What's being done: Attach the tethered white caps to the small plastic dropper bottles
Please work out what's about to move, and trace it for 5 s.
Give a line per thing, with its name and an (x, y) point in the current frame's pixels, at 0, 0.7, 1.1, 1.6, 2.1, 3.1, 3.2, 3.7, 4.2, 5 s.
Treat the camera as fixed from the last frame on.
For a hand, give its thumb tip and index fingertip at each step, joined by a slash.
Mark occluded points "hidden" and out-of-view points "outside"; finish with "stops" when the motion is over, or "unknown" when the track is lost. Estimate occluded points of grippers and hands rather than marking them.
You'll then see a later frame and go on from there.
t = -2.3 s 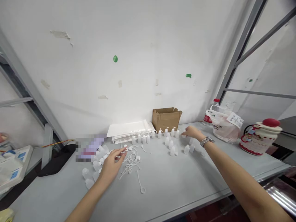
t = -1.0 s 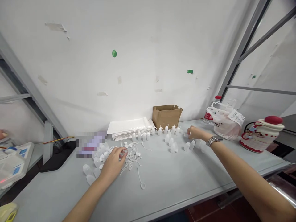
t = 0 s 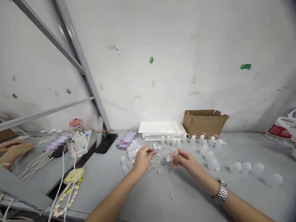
small translucent dropper bottle: (172, 155) (164, 170) (169, 160) (168, 156) (166, 159) (165, 158) (165, 159) (167, 158) (169, 164) (170, 167)
white tethered cap with ring: (153, 152) (148, 148) (154, 149) (161, 164) (159, 160) (161, 160) (162, 161) (162, 160) (165, 167) (165, 165)
left hand: (155, 152)/(154, 153) (151, 145)/(150, 145) (155, 145)/(157, 145) (160, 152)/(162, 153) (158, 152)/(163, 150) (161, 153)/(164, 152) (161, 153)/(166, 152) (163, 153)/(168, 151) (165, 158)/(170, 159) (167, 165)/(172, 161)
right hand: (173, 154)/(171, 159) (165, 170)/(163, 173) (168, 159)/(169, 162) (169, 157)/(167, 156) (168, 164)/(168, 163) (171, 164)/(166, 161) (170, 164)/(166, 162) (167, 161)/(171, 168) (171, 164)/(176, 173) (174, 172)/(170, 166)

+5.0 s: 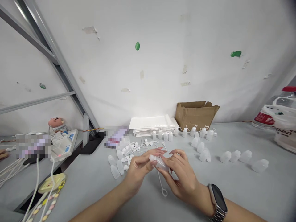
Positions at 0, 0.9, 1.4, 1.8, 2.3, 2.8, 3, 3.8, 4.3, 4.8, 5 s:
small translucent dropper bottle: (160, 163) (156, 166) (156, 159) (157, 154) (168, 139) (168, 139) (167, 139) (163, 145) (166, 141) (159, 152) (158, 153)
white tethered cap with ring: (154, 162) (151, 175) (149, 167) (151, 157) (162, 143) (163, 144) (163, 144) (159, 151) (161, 144) (152, 158) (153, 160)
left hand: (156, 161)/(162, 157) (158, 160)/(164, 161) (145, 145)/(155, 144) (149, 145)/(157, 146) (147, 152)/(145, 151) (159, 157)/(162, 154) (155, 154)/(157, 149) (147, 151)/(148, 153) (157, 156)/(160, 154) (147, 143)/(147, 143) (149, 145)/(150, 147)
right hand: (164, 168)/(159, 162) (157, 166)/(159, 179) (160, 156)/(155, 169) (158, 156)/(161, 165) (170, 142)/(167, 149) (170, 141)/(169, 150) (169, 142)/(170, 153) (164, 147)/(163, 156) (168, 143)/(167, 152) (160, 153)/(159, 155) (161, 153)/(158, 151)

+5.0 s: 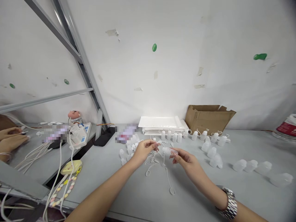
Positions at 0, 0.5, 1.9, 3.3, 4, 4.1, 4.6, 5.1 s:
white tethered cap with ring: (164, 158) (162, 156) (160, 163) (160, 154) (162, 151) (162, 152) (163, 150) (163, 152)
white dropper nozzle tip: (157, 144) (162, 148) (162, 150) (161, 151) (162, 150) (163, 150) (163, 150) (164, 153)
left hand: (160, 144)/(161, 146) (163, 148)/(164, 149) (162, 145)/(165, 146) (162, 146)/(165, 147) (162, 146)/(165, 142) (162, 147)/(166, 143) (164, 149)/(169, 145) (165, 149)/(169, 148)
right hand: (173, 152)/(168, 150) (171, 156)/(168, 155) (171, 154)/(167, 165) (167, 157)/(166, 159) (169, 156)/(168, 158) (169, 157)/(169, 157) (172, 154)/(172, 159) (174, 150)/(175, 163)

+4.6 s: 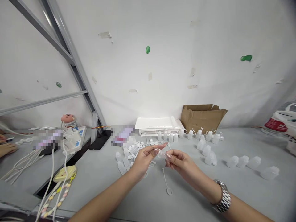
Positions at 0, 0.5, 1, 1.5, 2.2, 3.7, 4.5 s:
small translucent dropper bottle: (164, 154) (166, 157) (165, 155) (163, 157) (164, 157) (158, 158) (158, 161)
white dropper nozzle tip: (159, 151) (160, 154) (159, 152) (158, 152) (159, 152) (154, 154) (152, 156)
left hand: (159, 149)/(164, 146) (161, 150)/(165, 148) (161, 150)/(166, 149) (157, 147)/(163, 148) (160, 149)/(163, 148) (158, 149)/(159, 143) (152, 143)/(154, 143)
right hand: (167, 155)/(168, 160) (169, 150)/(171, 163) (170, 151)/(168, 162) (163, 157)/(164, 160) (168, 152)/(165, 165) (162, 158)/(164, 167) (162, 161)/(159, 169)

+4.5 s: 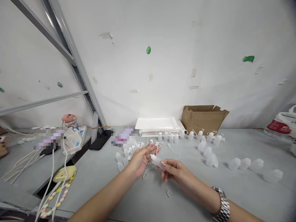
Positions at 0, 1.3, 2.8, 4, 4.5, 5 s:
small translucent dropper bottle: (158, 162) (162, 155) (162, 157) (163, 158) (246, 122) (235, 136)
white tethered cap with ring: (156, 148) (156, 145) (157, 150) (160, 153) (248, 117) (237, 130)
white dropper nozzle tip: (152, 157) (156, 150) (157, 153) (160, 154) (242, 119) (236, 130)
left hand: (152, 144)/(154, 144) (152, 145)/(153, 147) (154, 148)/(155, 150) (158, 149)/(160, 150) (155, 146)/(157, 144) (155, 146)/(156, 144)
right hand: (162, 162)/(159, 170) (168, 154)/(170, 169) (165, 159)/(168, 168) (163, 161)/(162, 161) (232, 126)/(242, 131) unknown

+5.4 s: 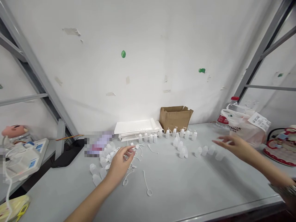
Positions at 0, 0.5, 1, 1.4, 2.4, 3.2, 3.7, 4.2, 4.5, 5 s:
small translucent dropper bottle: (220, 155) (218, 152) (143, 147) (145, 157) (140, 162) (141, 160) (140, 157) (139, 162) (141, 159) (141, 159)
white tethered cap with ring: hidden hidden (132, 157) (135, 155) (136, 155) (137, 154) (136, 151) (133, 151) (135, 152) (137, 152)
left hand: (135, 151)/(135, 148) (134, 165)/(132, 161) (131, 163)/(133, 162) (133, 153)/(135, 155) (136, 151)/(139, 151) (137, 153)/(138, 150) (136, 152)/(137, 150) (131, 148)/(134, 148) (136, 150)/(140, 152) (135, 150)/(142, 151)
right hand: (213, 141)/(216, 141) (212, 151)/(219, 153) (144, 148)/(147, 150) (144, 152)/(146, 156) (139, 163)/(140, 166) (140, 162)/(141, 164) (141, 158)/(141, 161) (140, 163)/(141, 165) (141, 161)/(140, 162) (141, 160)/(140, 160)

